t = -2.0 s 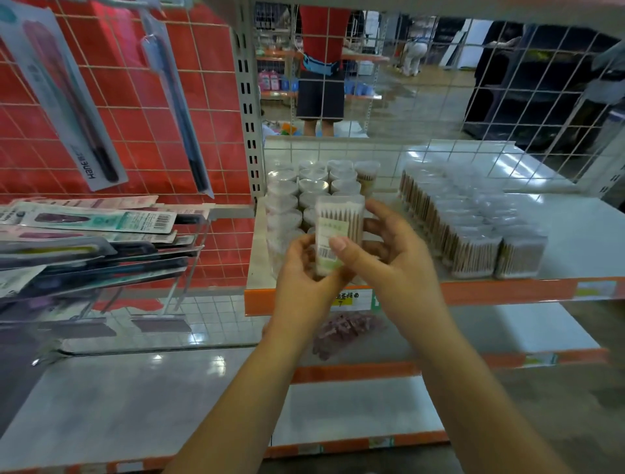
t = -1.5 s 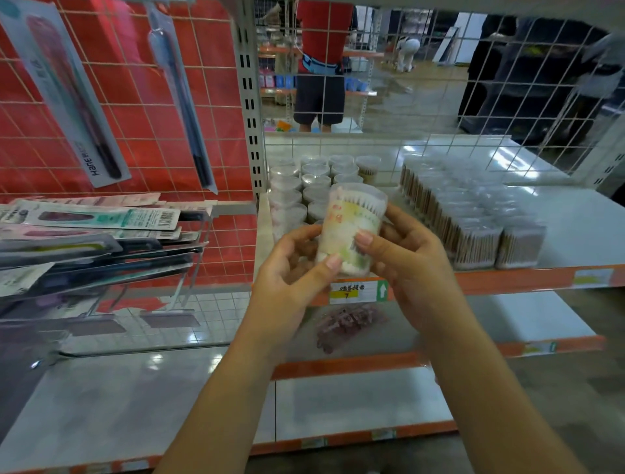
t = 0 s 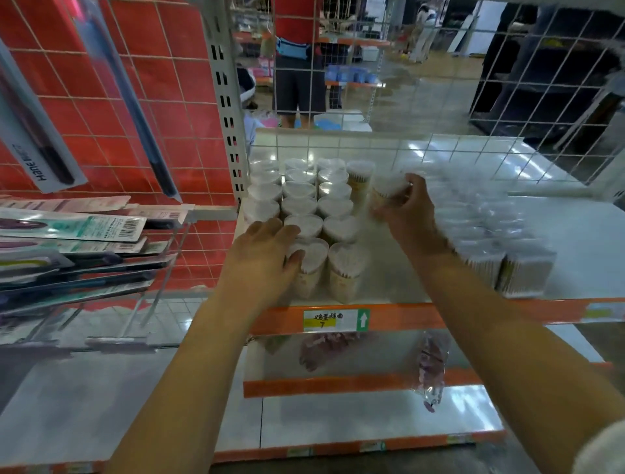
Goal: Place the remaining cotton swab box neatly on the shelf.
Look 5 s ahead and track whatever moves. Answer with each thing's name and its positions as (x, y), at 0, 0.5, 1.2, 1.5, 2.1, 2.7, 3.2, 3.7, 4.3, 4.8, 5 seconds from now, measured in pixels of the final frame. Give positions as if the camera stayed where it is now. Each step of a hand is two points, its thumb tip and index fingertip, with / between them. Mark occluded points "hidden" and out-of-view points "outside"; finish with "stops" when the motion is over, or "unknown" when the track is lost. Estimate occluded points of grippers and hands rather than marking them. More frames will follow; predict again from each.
heart-shaped cotton swab box: (389, 193) (364, 189) stops
left hand: (300, 254)/(291, 240) (297, 255)/(288, 259) (296, 253)/(290, 251) (286, 249)/(284, 239) (257, 274)/(260, 264) (260, 270)/(264, 260) (261, 271)/(265, 263) (268, 241)/(269, 221) (272, 241)/(271, 234) (258, 239)/(263, 226) (258, 240)/(264, 227)
right hand: (375, 206)/(400, 180) (353, 201)/(371, 188) (365, 215)/(372, 210) (374, 230)/(372, 216) (348, 273)/(349, 254) (328, 268)/(329, 238) (307, 271)/(306, 256) (307, 220)/(303, 203) (306, 228)/(296, 218) (371, 228)/(346, 212) (369, 230)/(346, 217)

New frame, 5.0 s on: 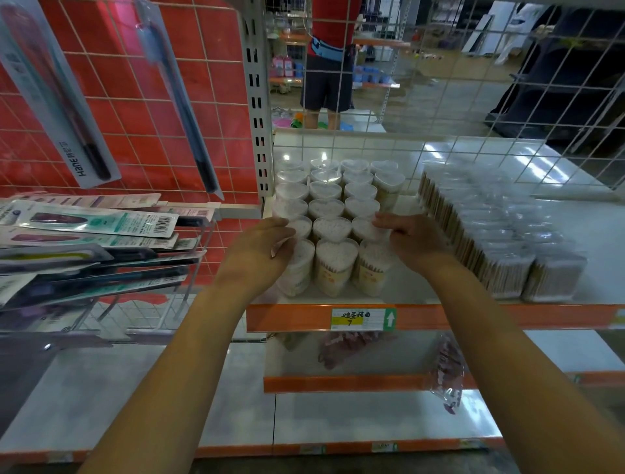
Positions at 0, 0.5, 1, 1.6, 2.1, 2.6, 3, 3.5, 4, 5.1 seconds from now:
left hand: (289, 239)/(294, 226) (285, 217)/(290, 203) (283, 219)/(290, 207) (291, 217)/(295, 205) (290, 202)/(294, 192) (302, 198)/(298, 195) (306, 185)/(303, 186) (306, 188)/(300, 179) (306, 184)/(296, 187) (296, 181)/(296, 163)
right hand: (397, 231)/(373, 218) (374, 212)/(363, 202) (378, 210)/(364, 206) (349, 207)/(347, 201) (337, 186)/(333, 177) (323, 188)/(319, 191) (329, 173)/(327, 165) (313, 171)/(315, 179) (359, 178)/(353, 176) (365, 166)/(359, 159)

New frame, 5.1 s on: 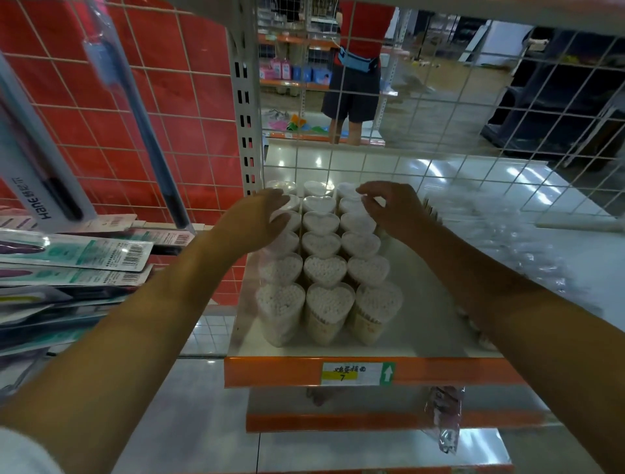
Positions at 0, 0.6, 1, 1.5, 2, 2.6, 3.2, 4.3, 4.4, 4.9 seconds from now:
left hand: (287, 211)/(288, 189) (288, 234)/(292, 216) (297, 294)/(301, 281) (289, 297)/(297, 274) (282, 322)/(286, 299) (335, 251)/(339, 232) (365, 237)/(359, 222) (401, 241)/(396, 219) (437, 255)/(419, 234) (559, 347)/(537, 324)
right hand: (365, 196)/(358, 187) (360, 238)/(358, 227) (332, 288)/(321, 269) (349, 287)/(341, 259) (380, 318)/(379, 296) (412, 247)/(404, 234) (392, 205)/(391, 217) (413, 205)/(408, 187) (438, 225)/(423, 203) (569, 320)/(538, 299)

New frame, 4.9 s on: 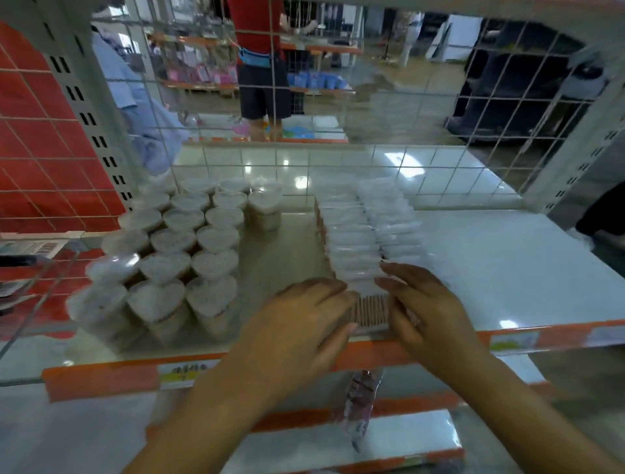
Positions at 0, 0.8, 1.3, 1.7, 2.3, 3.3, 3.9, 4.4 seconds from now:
green-label cotton swab packet: (367, 305) (369, 313) (360, 308) (376, 301) (432, 293) (438, 329) (381, 317) (386, 322)
left hand: (353, 325)/(354, 303) (349, 318)/(339, 299) (342, 304)/(339, 301) (345, 289)/(345, 295) (402, 304)/(396, 258) (390, 307)/(380, 279) (348, 292)/(340, 271) (326, 296)/(323, 280)
right hand: (392, 296)/(377, 278) (381, 306)/(374, 287) (371, 290)/(361, 280) (382, 266)/(374, 258) (400, 308)/(400, 244) (396, 298)/(400, 270) (378, 309)/(378, 292) (375, 289)/(372, 286)

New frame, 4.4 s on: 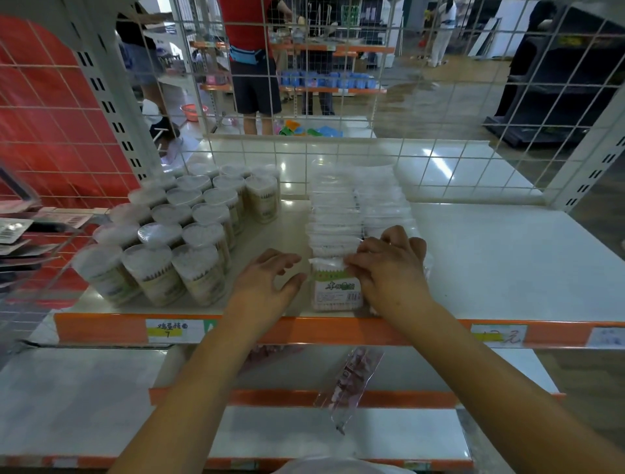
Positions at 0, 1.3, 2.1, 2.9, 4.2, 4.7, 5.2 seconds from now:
green-label cotton swab packet: hidden (398, 291) (404, 275) (397, 257) (389, 289) (386, 282) (393, 283)
left hand: (301, 270)/(301, 256) (370, 268)/(375, 245) (380, 271)/(386, 251) (387, 269)/(394, 242) (336, 275)/(337, 265) (334, 269)/(338, 261) (337, 268)/(339, 247)
right hand: (350, 267)/(349, 265) (408, 281)/(412, 270) (411, 250)/(429, 234) (384, 253)/(396, 216) (399, 285)/(390, 254) (396, 277)/(383, 248) (395, 282)/(384, 250)

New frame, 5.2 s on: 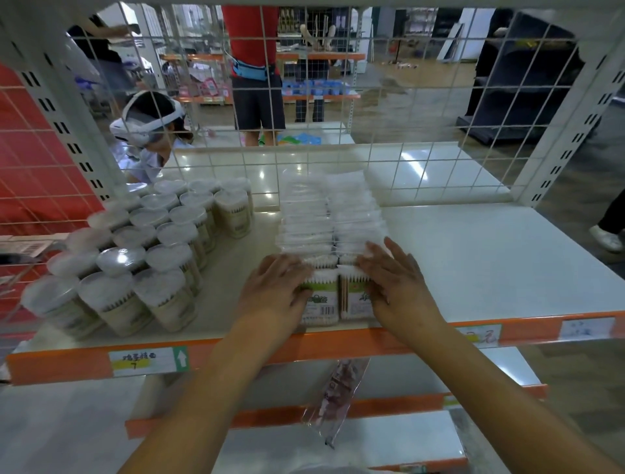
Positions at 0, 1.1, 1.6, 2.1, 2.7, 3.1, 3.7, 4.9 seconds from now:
left hand: (310, 282)/(312, 259) (305, 243)/(307, 241) (302, 222)/(300, 227) (305, 202)/(288, 201) (303, 195)/(300, 201) (300, 180)/(286, 183) (293, 180)/(274, 180) (330, 273)/(343, 247)
right hand: (370, 291)/(357, 259) (361, 229)/(364, 227) (359, 205)/(372, 202) (353, 187)/(367, 192) (342, 185)/(353, 187) (340, 177)/(354, 185) (352, 171)/(370, 163) (365, 282)/(350, 261)

